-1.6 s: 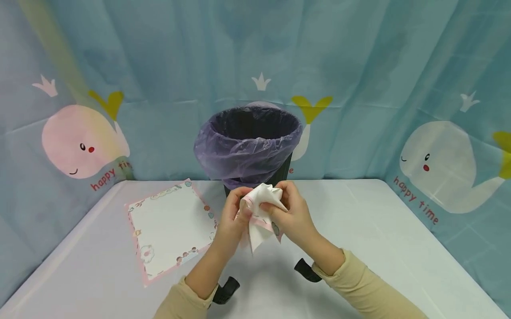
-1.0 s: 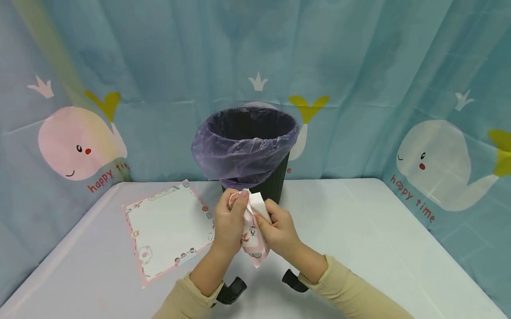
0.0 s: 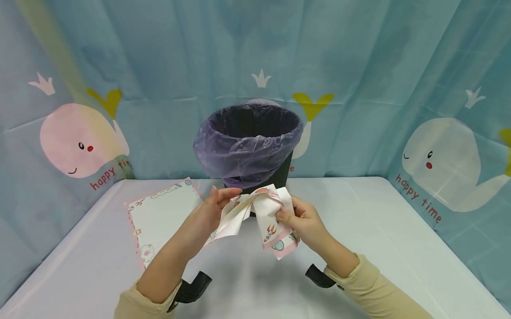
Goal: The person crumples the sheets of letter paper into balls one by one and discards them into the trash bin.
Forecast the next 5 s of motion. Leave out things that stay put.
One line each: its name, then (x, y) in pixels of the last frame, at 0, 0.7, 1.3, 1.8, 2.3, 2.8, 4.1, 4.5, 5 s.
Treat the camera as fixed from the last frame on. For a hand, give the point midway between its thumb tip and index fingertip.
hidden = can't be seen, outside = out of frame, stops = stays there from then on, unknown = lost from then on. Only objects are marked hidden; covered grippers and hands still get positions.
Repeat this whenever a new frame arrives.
pink-bordered letter paper: (262, 214) (267, 235) (266, 229) (260, 226) (259, 228) (260, 228) (258, 211) (261, 220) (264, 228)
left hand: (224, 188) (253, 216) (253, 214) (254, 215) (248, 209) (254, 205) (251, 218) (254, 225) (251, 242)
right hand: (271, 211) (266, 224) (259, 222) (255, 233) (256, 226) (250, 219) (254, 211) (258, 222) (258, 235)

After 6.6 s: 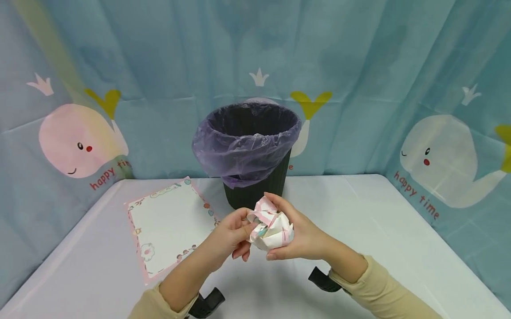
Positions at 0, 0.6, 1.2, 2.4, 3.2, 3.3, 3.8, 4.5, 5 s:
pink-bordered letter paper: (270, 226) (268, 237) (270, 234) (264, 235) (262, 197) (261, 196) (260, 198) (259, 195) (259, 207)
left hand: (254, 228) (254, 241) (257, 237) (260, 244) (250, 199) (248, 196) (245, 191) (242, 190) (250, 198)
right hand: (260, 223) (258, 241) (259, 245) (265, 239) (260, 200) (258, 199) (252, 202) (253, 200) (251, 209)

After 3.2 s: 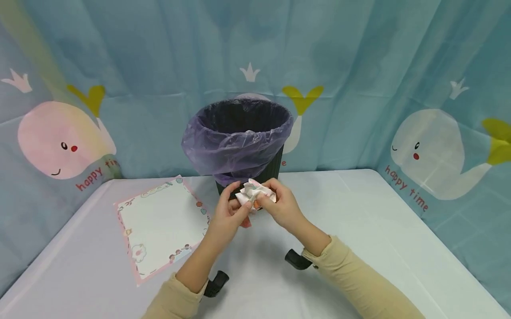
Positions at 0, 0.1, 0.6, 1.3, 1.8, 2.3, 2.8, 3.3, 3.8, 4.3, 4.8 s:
pink-bordered letter paper: (255, 194) (254, 193) (252, 196) (251, 193) (252, 205) (247, 191) (255, 195) (257, 193) (254, 189) (255, 199) (261, 196)
left hand: (242, 197) (240, 194) (237, 189) (234, 188) (242, 196) (240, 188) (246, 189) (241, 190) (238, 184) (239, 193) (238, 183)
right hand: (253, 198) (251, 196) (244, 200) (245, 198) (244, 207) (248, 194) (249, 187) (250, 191) (248, 189) (251, 204) (257, 196)

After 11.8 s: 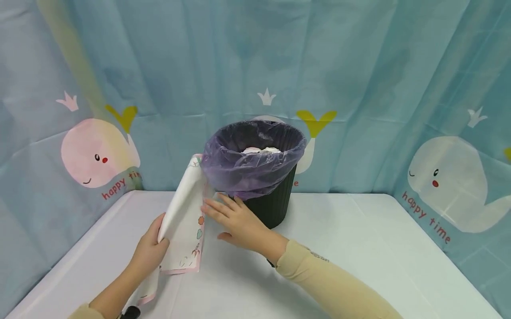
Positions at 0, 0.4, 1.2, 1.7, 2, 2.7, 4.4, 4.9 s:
pink-bordered letter paper: (183, 222) (194, 239) (226, 232) (238, 228) (248, 221) (251, 231) (248, 219) (247, 223)
left hand: (159, 227) (158, 246) (214, 202) (227, 202) (236, 205) (241, 214) (244, 203) unknown
right hand: (205, 226) (201, 231) (217, 227) (232, 237) (259, 227) (251, 220) (251, 215) (251, 212)

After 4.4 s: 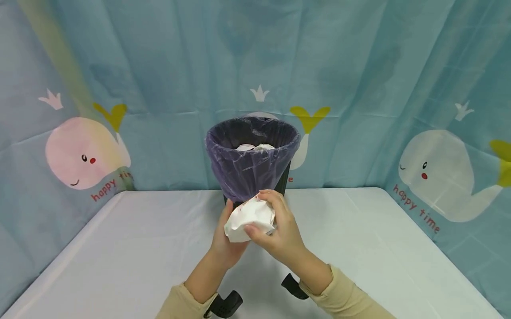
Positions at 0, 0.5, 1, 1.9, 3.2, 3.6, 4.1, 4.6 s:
pink-bordered letter paper: (249, 219) (250, 220) (260, 216) (268, 228) (265, 215) (268, 214) (269, 224) (265, 222)
right hand: (248, 213) (247, 209) (254, 215) (258, 220) (264, 213) (267, 219) (265, 234) (259, 226)

